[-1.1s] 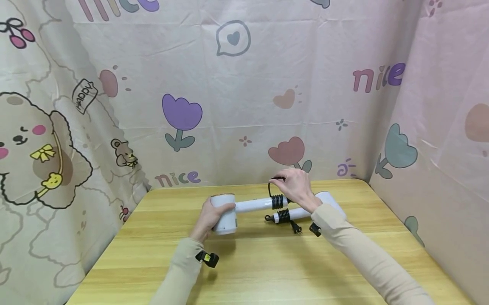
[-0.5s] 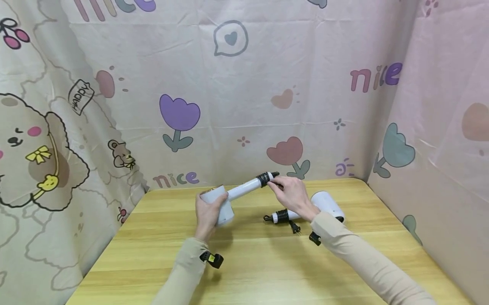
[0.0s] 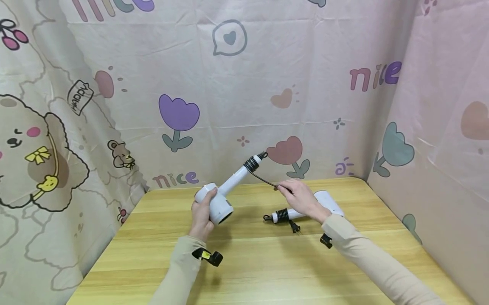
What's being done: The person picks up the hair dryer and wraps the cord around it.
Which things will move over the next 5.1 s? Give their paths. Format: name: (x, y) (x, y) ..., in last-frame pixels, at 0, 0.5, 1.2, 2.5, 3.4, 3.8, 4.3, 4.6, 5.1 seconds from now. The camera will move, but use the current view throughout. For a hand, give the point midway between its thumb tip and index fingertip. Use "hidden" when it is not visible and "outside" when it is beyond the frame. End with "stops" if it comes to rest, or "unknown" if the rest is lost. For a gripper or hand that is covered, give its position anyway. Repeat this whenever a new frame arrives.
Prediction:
white hair dryer with black cord: (230, 184) (233, 186) (246, 205) (241, 204) (230, 190) (231, 189) (240, 199) (244, 208) (241, 211)
left hand: (205, 190) (211, 191) (228, 204) (221, 200) (205, 194) (207, 194) (218, 200) (224, 204) (224, 205)
right hand: (273, 189) (285, 194) (281, 177) (269, 180) (260, 189) (274, 187) (280, 195) (283, 197) (271, 197)

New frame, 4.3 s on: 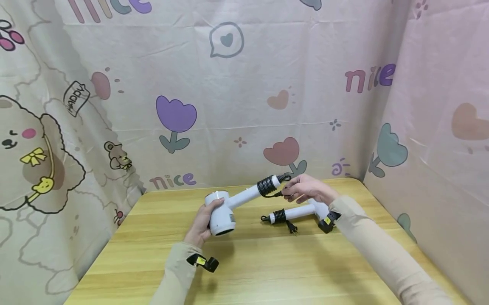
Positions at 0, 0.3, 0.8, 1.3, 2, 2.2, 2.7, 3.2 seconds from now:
white hair dryer with black cord: (237, 200) (241, 209) (238, 211) (231, 220) (211, 225) (208, 224) stops
left hand: (216, 201) (221, 204) (221, 205) (212, 210) (193, 212) (191, 209) (186, 205) (192, 201)
right hand: (277, 195) (280, 197) (268, 198) (254, 211) (233, 226) (228, 227) (223, 229) (221, 234)

